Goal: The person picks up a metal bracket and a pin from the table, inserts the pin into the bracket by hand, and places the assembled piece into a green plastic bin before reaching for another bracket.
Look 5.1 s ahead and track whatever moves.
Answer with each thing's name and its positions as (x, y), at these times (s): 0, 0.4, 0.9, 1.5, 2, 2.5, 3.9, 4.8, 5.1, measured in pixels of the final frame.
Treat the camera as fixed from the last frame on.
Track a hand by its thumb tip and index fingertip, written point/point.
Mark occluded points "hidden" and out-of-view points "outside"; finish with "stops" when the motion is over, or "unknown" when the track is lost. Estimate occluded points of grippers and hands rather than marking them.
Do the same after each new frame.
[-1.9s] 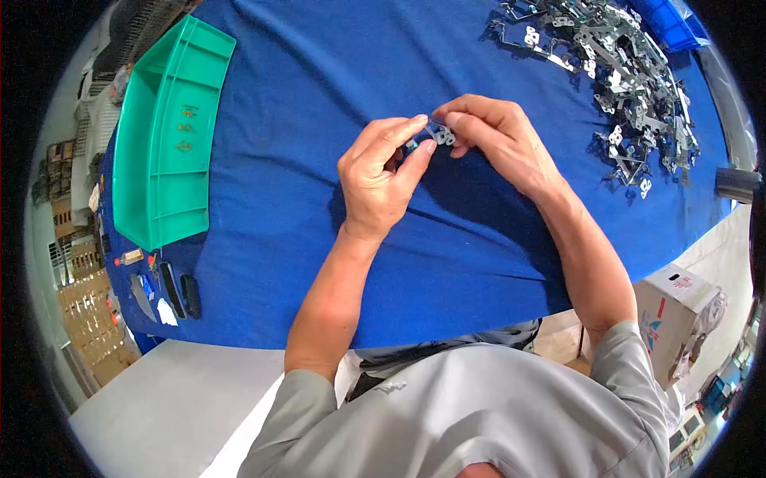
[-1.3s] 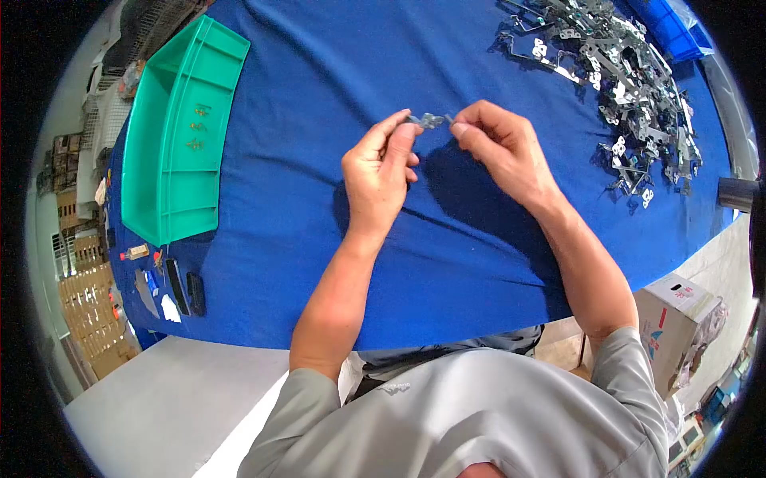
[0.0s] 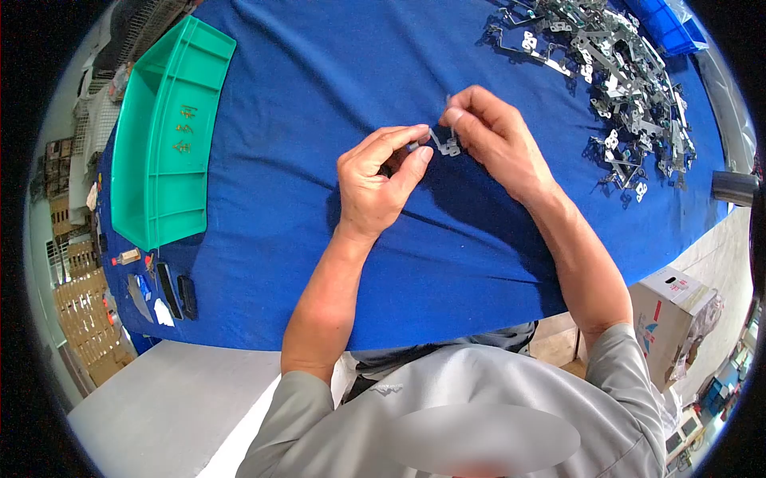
bent metal bracket: (438, 143) (402, 113) (419, 125) (415, 123) (406, 117) (431, 134) (430, 136) (408, 118) (425, 129)
small metal pin: (449, 102) (431, 119) (434, 120) (448, 99) (432, 121) stops
left hand: (420, 147)/(419, 127) (382, 119)/(391, 110) (412, 136)/(406, 112) (399, 128)/(402, 116) (388, 122)/(394, 110) (418, 148)/(416, 124) (417, 143)/(412, 121) (389, 122)/(395, 109) (415, 142)/(408, 118)
right hand: (449, 116)/(445, 122) (437, 129)/(439, 131) (443, 127)/(441, 127) (453, 107)/(448, 117) (439, 131)/(442, 133) (445, 123)/(438, 127) (446, 125)/(435, 124) (439, 132)/(442, 134) (444, 126)/(440, 128)

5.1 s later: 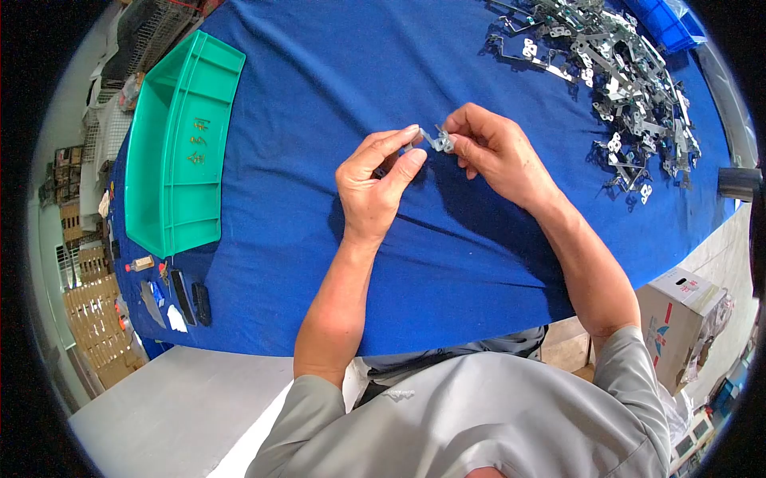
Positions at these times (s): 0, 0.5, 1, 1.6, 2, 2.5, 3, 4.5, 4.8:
bent metal bracket: (431, 140) (440, 150) (414, 128) (436, 144) (430, 142) (416, 129) (422, 130) (414, 130) (424, 137)
small metal pin: (439, 130) (453, 109) (438, 132) (440, 128) (459, 105) (441, 132) stops
left hand: (422, 153)/(414, 130) (421, 151)/(420, 137) (394, 132)/(401, 127) (421, 156)/(418, 137) (412, 144)/(414, 132) (395, 133)/(399, 123) (408, 142)/(406, 127) (394, 134)/(400, 125) (411, 149)/(408, 130)
right hand: (449, 137)/(446, 139) (454, 121)/(449, 128) (445, 141)/(445, 145) (449, 133)/(439, 132) (456, 119)/(452, 128) (447, 139)/(446, 143) stops

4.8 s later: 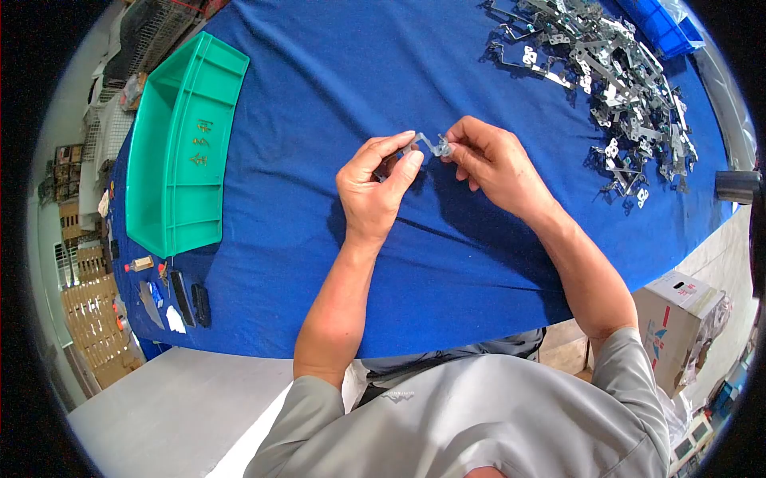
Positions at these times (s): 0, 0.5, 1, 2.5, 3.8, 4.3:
bent metal bracket: (426, 142) (439, 154) (415, 131) stops
left hand: (413, 154)/(411, 135) (428, 164)/(427, 146) (392, 136)/(404, 133) (403, 136)/(408, 135) (402, 137)/(403, 132) (419, 148)/(406, 133)

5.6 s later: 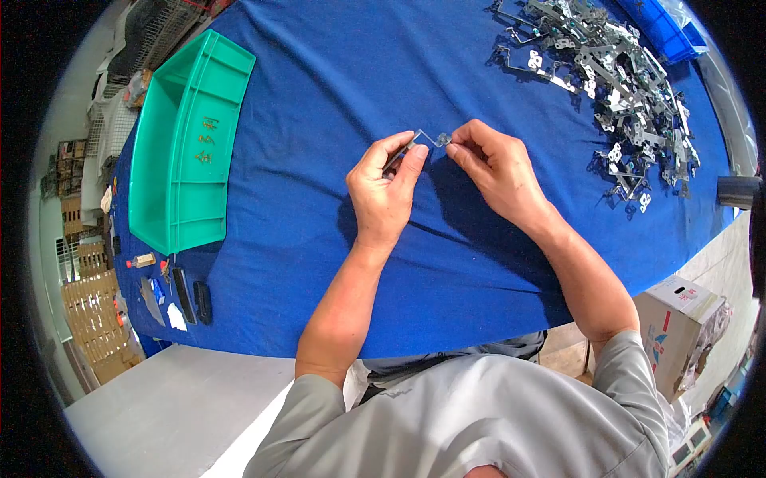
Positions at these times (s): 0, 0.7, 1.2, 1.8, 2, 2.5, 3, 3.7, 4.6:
small metal pin: (448, 142) (454, 127) (447, 141) (452, 138) (455, 127) (447, 141) stops

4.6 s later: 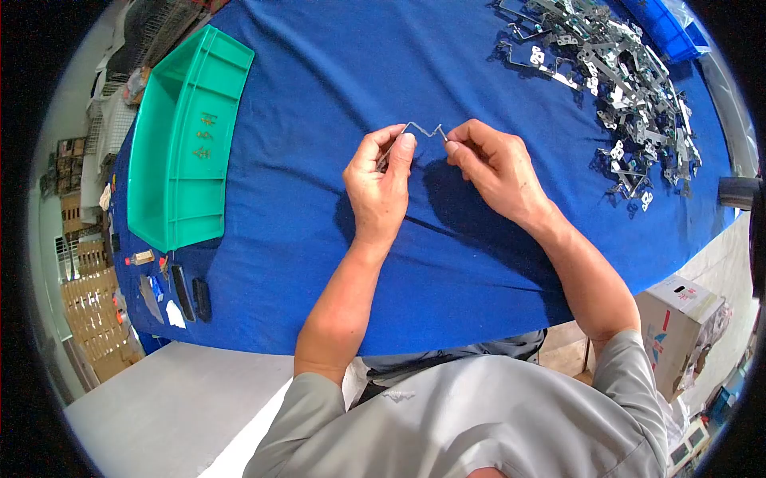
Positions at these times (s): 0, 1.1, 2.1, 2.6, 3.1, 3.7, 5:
bent metal bracket: (415, 125) (426, 132) (421, 128) (429, 135) (416, 126) (423, 130) (421, 129)
left hand: (410, 136)/(407, 127) (426, 144)/(417, 131) (415, 139)/(412, 133) (427, 147)/(418, 136) (404, 134)/(406, 129) (420, 142)/(412, 133) (416, 141)/(412, 131)

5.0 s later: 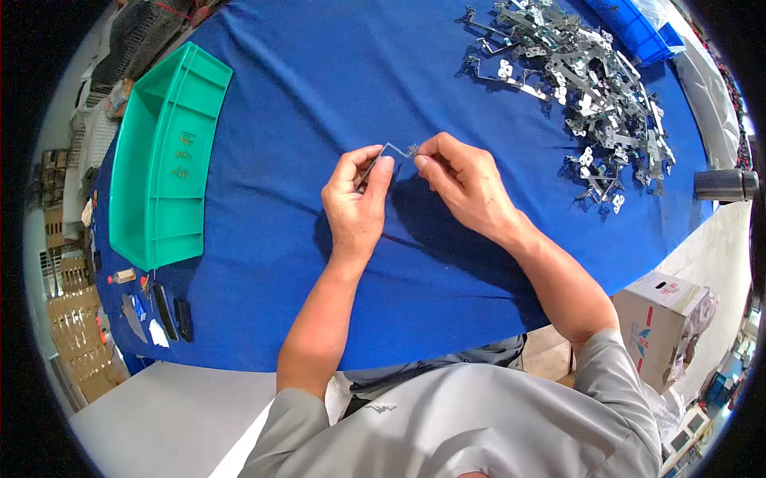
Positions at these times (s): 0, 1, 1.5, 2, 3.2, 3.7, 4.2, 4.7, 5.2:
bent metal bracket: (390, 147) (396, 158) (401, 167) (375, 163) (411, 166) (388, 150) (403, 158) (417, 171) (391, 151)
small metal pin: (416, 153) (420, 155) (417, 154) (414, 145) (415, 146) (411, 153) (415, 150) (433, 127) (414, 154)
left hand: (386, 159)/(382, 149) (403, 169)/(393, 155) (395, 174)/(384, 138) (367, 158)/(370, 143) (398, 168)/(395, 153) (370, 153)/(378, 146) (387, 160)/(389, 147) (398, 166)/(400, 155) (375, 155)/(381, 148)
right hand: (422, 160)/(426, 162) (427, 162)/(429, 157) (422, 162)/(426, 153) (421, 160)/(424, 158) (423, 156)/(418, 160) (419, 161)/(420, 163) (424, 160)/(423, 158) (432, 142)/(430, 144) (420, 162)/(422, 164)

